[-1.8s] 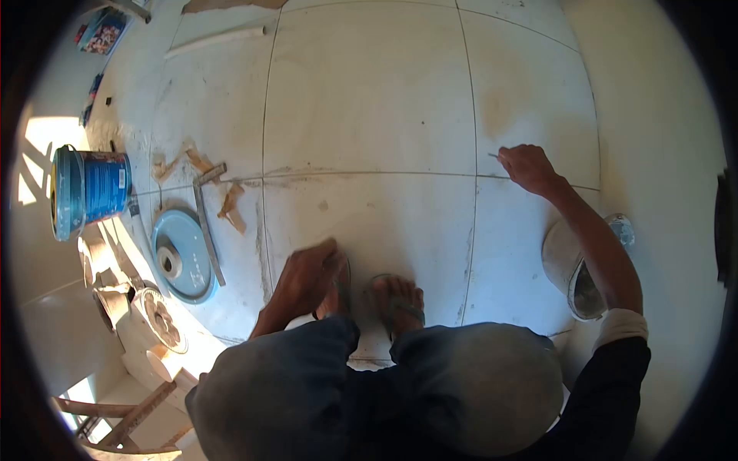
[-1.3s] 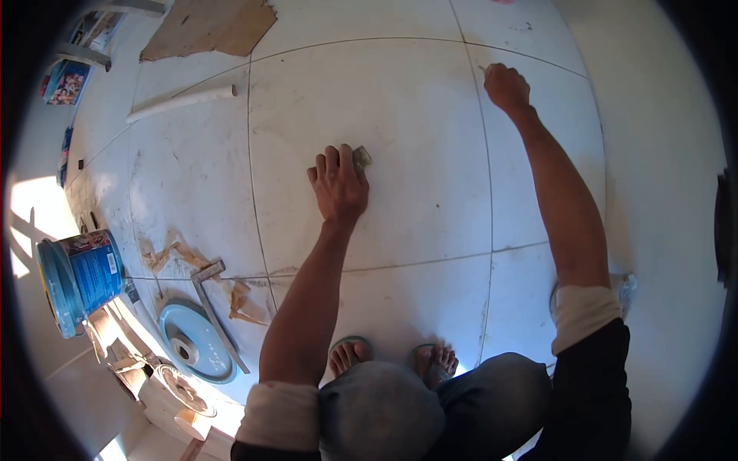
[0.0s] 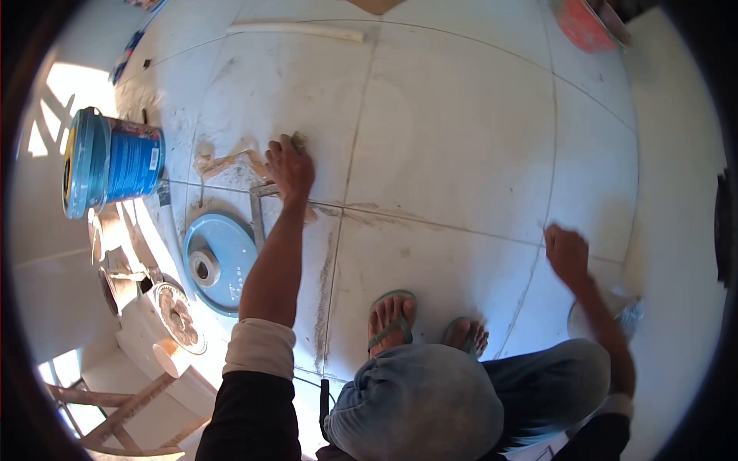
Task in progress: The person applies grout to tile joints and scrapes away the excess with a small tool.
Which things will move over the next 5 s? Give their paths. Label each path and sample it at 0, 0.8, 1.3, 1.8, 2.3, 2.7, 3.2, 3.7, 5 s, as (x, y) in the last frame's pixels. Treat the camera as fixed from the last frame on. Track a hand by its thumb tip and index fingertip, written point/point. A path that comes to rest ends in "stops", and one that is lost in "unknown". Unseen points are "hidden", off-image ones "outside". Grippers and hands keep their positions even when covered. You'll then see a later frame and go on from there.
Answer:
thin metal scraping tool: (545, 227) (374, 17) hidden hidden hidden (458, 75) (391, 20) (522, 56) (550, 226)
small flat grout spreader: (299, 142) (301, 142) (299, 140) (299, 139) (300, 139) (417, 95) (433, 84) (433, 85) (425, 83)
left hand: (298, 147)/(289, 141) (300, 151)/(292, 142) (300, 147)/(290, 141) (299, 150)/(289, 141) (302, 149)/(290, 139) (410, 100)/(402, 89) (429, 91)/(420, 76) (430, 89)/(426, 81) (431, 86)/(417, 81)
right hand: (544, 234)/(549, 243) (379, 22)/(384, 23) (340, 210)/(340, 213) (358, 138)/(365, 141) (346, 202)/(347, 206) (458, 74)/(466, 78) (399, 18)/(401, 15) (522, 57)/(525, 60) (550, 232)/(552, 238)

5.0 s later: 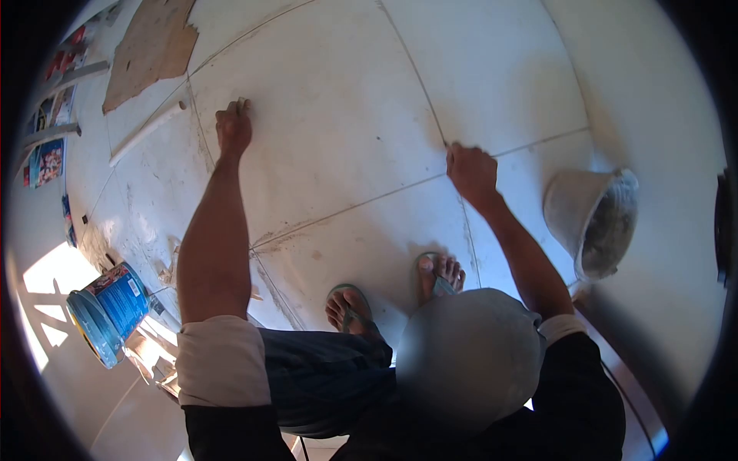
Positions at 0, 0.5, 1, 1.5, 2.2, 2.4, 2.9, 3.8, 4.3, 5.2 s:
thin metal scraping tool: (447, 146) (504, 250) (540, 283) (568, 251) (590, 131) (582, 133) hidden hidden hidden (581, 131)
small flat grout spreader: (243, 104) (236, 73) hidden hidden (467, 20) (423, 97) (426, 124) (382, 125) stops
gray cement-stained bucket: (592, 221) (592, 221) (592, 221) (584, 175) (532, 46) stops
left hand: (247, 103)/(238, 107) (244, 75)/(238, 83) (593, 216)/(555, 192) (561, 160)/(551, 154) (505, 36)/(477, 36) (445, 114)/(416, 110) (424, 141)/(408, 130) (384, 158)/(370, 133) stops
right hand: (451, 152)/(458, 157) (505, 257)/(506, 267) (539, 285)/(530, 291) (569, 254)/(561, 257) (594, 135)/(593, 136) (589, 134)/(586, 134) (529, 157)/(528, 158) (577, 138)/(575, 140) (581, 134)/(580, 136) (581, 134)/(581, 140)

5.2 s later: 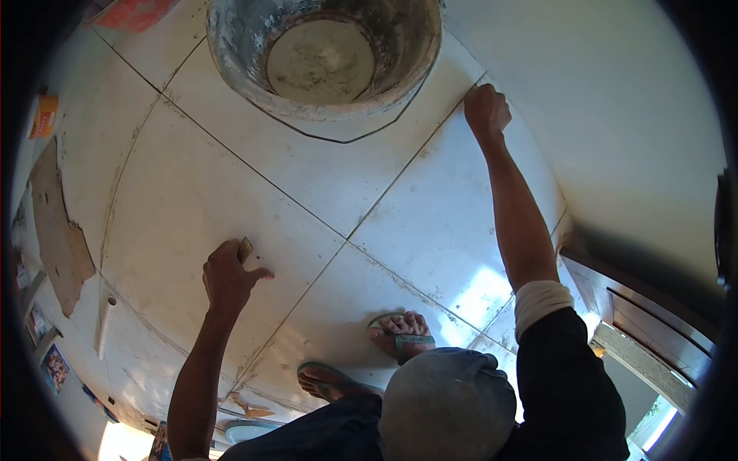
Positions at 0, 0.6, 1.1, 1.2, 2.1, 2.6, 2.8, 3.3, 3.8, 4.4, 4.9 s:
thin metal scraping tool: (475, 85) (486, 79) hidden hidden hidden (457, 107) (457, 111) (458, 123) (467, 118) (447, 120) (443, 126)
small flat grout spreader: (244, 248) (244, 251) (244, 251) (244, 251) (244, 248) (245, 246) (247, 246) (237, 286) (243, 291) (241, 287) (239, 283)
left hand: (269, 274)/(240, 263) (267, 276)/(240, 264) (268, 274)/(241, 262) (268, 273)/(240, 260) (267, 275)/(241, 262) (266, 277)/(240, 261) (267, 276)/(241, 259) (254, 311)/(227, 296) (256, 317)/(234, 301) (255, 314)/(232, 298) (254, 313)/(231, 292)
right hand: (477, 89)/(481, 95) (487, 82)/(491, 89) (483, 76)/(488, 84) (482, 77)/(487, 84) (481, 79)/(489, 85) (460, 111)/(465, 112) (434, 152)/(435, 153) (460, 127)/(464, 134) (469, 114)/(481, 121) (448, 118)/(461, 120) (449, 120)/(458, 120)

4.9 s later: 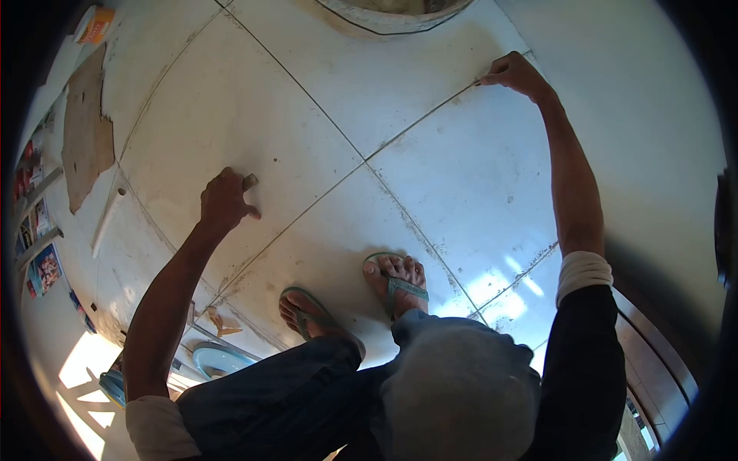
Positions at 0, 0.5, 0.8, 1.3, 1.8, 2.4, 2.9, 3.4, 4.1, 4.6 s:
thin metal scraping tool: (480, 82) (485, 77) (486, 78) (500, 63) (513, 72) (513, 67) (510, 69) (519, 68) (510, 70) (500, 67)
right hand: (487, 77)/(495, 80) (488, 78)/(499, 82) (491, 74)/(499, 81) (487, 66)/(497, 60) (513, 61)/(518, 60) (518, 59)/(521, 63) (512, 59)/(516, 63) stops

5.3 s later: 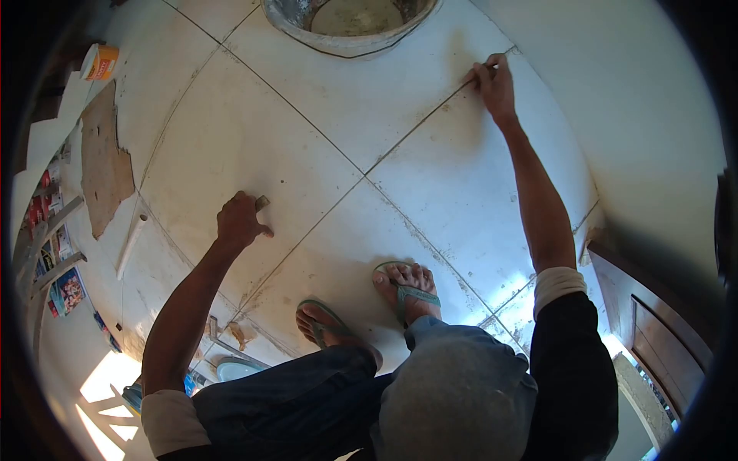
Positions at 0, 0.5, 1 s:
thin metal scraping tool: (482, 70) (482, 69) (497, 77)

